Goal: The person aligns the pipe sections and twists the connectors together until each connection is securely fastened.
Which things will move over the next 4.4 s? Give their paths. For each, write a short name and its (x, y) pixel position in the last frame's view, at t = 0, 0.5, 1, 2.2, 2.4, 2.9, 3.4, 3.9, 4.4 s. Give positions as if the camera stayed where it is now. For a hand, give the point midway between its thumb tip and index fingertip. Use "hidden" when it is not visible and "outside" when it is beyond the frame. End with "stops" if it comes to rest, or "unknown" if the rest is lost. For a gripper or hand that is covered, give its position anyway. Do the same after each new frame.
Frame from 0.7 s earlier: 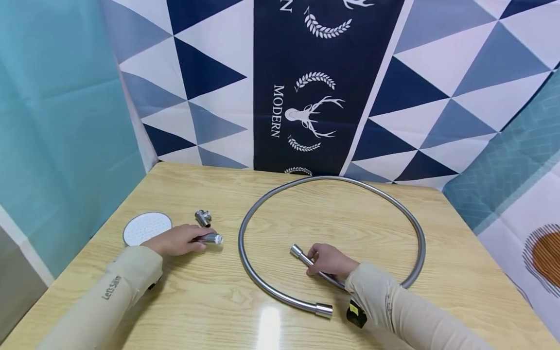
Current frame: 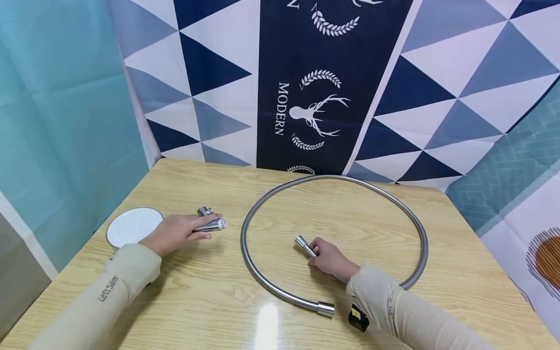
chrome shower head with round white face: (139, 229) (141, 217) (152, 211) (163, 203) (169, 204) (185, 207) (191, 205) (189, 206) (192, 198)
left hand: (224, 226) (234, 227) (247, 230) (260, 230) (264, 235) (276, 240) (280, 240) stops
right hand: (318, 258) (311, 239) (307, 237) (300, 250) (299, 249) (300, 253) (297, 255) (293, 253) (291, 252)

